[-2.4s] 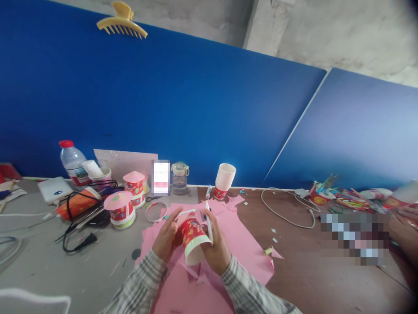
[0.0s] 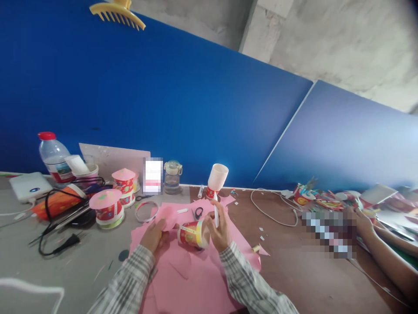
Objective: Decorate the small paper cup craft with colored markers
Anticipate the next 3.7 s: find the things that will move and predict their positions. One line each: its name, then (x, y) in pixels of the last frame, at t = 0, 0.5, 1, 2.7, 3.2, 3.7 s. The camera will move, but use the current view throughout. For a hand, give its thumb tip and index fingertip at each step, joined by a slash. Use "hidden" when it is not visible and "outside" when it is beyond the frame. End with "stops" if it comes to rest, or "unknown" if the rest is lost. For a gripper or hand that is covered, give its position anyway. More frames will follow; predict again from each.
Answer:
red patterned paper cup: (193, 234) (187, 237) (184, 199) (181, 194) stops
pink paper cone: hidden hidden (163, 216) (164, 218) (177, 228) (160, 218)
white marker with yellow end: (216, 216) (204, 205) (192, 174) (202, 215) (194, 220) (175, 240)
yellow marker cap: hidden (159, 233) (157, 235) (160, 235) (172, 249) (160, 236)
left hand: (165, 214)/(175, 221) (158, 211)/(174, 220) (149, 212)/(170, 219) (148, 215)/(174, 220) (163, 216)/(173, 232) (149, 215)/(165, 212)
right hand: (209, 215)/(212, 201) (186, 245)/(200, 206) (182, 202)/(187, 175) (198, 227)/(195, 218) (194, 234)/(187, 227) (183, 254)/(170, 250)

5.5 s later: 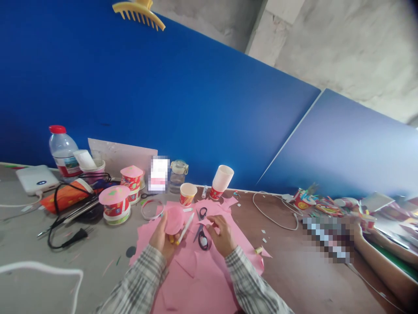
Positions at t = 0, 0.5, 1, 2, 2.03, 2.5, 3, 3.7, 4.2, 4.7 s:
pink paper cone: (173, 219) hidden hidden (183, 230) (183, 230) (190, 227) (190, 228) (190, 228) (189, 233) (199, 230)
white marker with yellow end: (185, 228) hidden hidden hidden hidden hidden (189, 246) (187, 241) (185, 249) hidden
yellow marker cap: (172, 239) hidden hidden (180, 241) (180, 240) (181, 240) (180, 241) (175, 238) (179, 240) hidden
right hand: (207, 225)/(205, 218) (207, 244)/(202, 238) (204, 233)/(200, 226) (185, 227)/(181, 226) (185, 226)/(182, 226) (187, 223)/(186, 222) (188, 221)/(190, 222) (193, 216)/(194, 218) (192, 220)/(193, 221) (199, 213)/(200, 212)

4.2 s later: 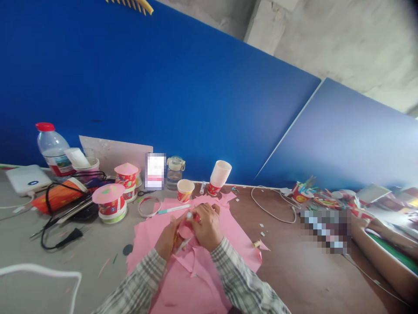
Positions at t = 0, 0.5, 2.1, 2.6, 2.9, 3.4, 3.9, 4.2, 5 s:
pink paper cone: (186, 230) (196, 226) (199, 222) (201, 223) (202, 223) (199, 225) (192, 233) stops
white marker with yellow end: (182, 246) hidden (180, 225) (182, 229) (183, 231) (181, 235) (175, 244) (173, 247) (175, 243)
yellow marker cap: (176, 237) hidden (168, 232) (171, 223) (173, 218) (170, 213) (167, 213) (167, 212) (174, 216)
right hand: (189, 217)/(190, 218) (196, 210)/(197, 209) (192, 214)/(184, 218) unknown

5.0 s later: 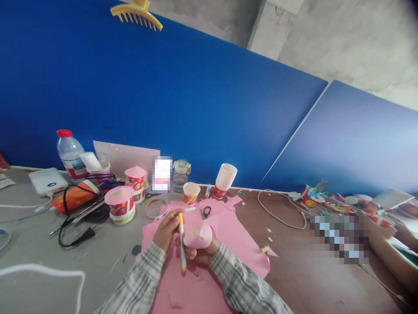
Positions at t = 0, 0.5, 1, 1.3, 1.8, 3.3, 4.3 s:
pink paper cone: (198, 234) (203, 227) (211, 216) (209, 215) (186, 233) (187, 235) (191, 232)
white marker with yellow end: (182, 245) (183, 235) (179, 244) (178, 246) (180, 261) (180, 251) (181, 255)
yellow marker cap: (181, 218) (173, 213) (177, 219) hidden hidden (177, 221) (178, 221)
left hand: (181, 217)/(183, 209) (178, 215)/(176, 205) (182, 222)/(180, 209) (184, 218)/(185, 212) (173, 210)/(191, 214) (173, 213)/(194, 212) (172, 213)/(195, 211)
right hand: (192, 233)/(188, 238) (196, 230)/(190, 230) (207, 216)/(200, 217) (202, 214)/(202, 212) (191, 225)/(189, 221) (188, 227)/(188, 226) (192, 222)/(190, 224)

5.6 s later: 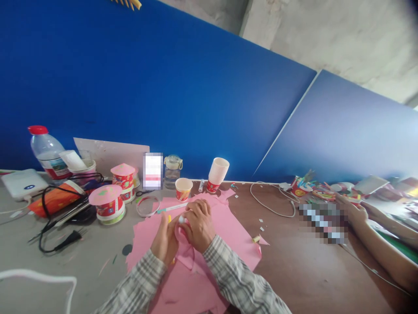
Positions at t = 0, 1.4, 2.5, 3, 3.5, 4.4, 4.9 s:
pink paper cone: (181, 230) (190, 228) (190, 228) (190, 224) (184, 223) (178, 220) (183, 224)
white marker with yellow end: (172, 253) hidden (173, 245) (173, 247) (172, 248) (172, 254) (172, 242)
left hand: (165, 211)/(188, 206) (172, 215)/(191, 208) (176, 218)/(193, 210) (172, 217)/(183, 208) (183, 221)/(183, 216) (161, 209)/(178, 203) (166, 213)/(186, 208)
right hand: (186, 219)/(181, 219) (190, 214)/(189, 217) (188, 215)/(187, 218) (193, 211)/(190, 212) (192, 212)/(192, 210) (189, 214)/(184, 208) (186, 217)/(182, 216)

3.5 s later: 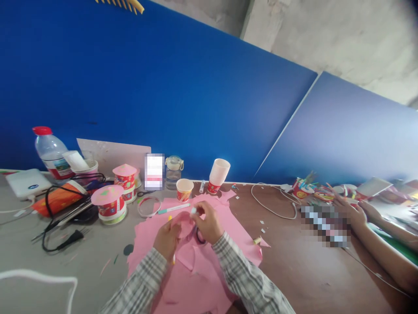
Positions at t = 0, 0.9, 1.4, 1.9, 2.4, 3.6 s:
white marker with yellow end: (172, 249) (173, 255) (173, 242) (172, 242) (173, 241) (172, 233)
left hand: (184, 221)/(183, 216) (161, 209)/(179, 203) (166, 213)/(187, 208) (160, 211)/(185, 209) (164, 212)/(186, 207) (166, 212)/(188, 207)
right hand: (192, 213)/(192, 211) (189, 215)/(184, 208) (187, 218)/(183, 217) (183, 221)/(179, 222) (189, 216)/(183, 218) (188, 216)/(183, 219)

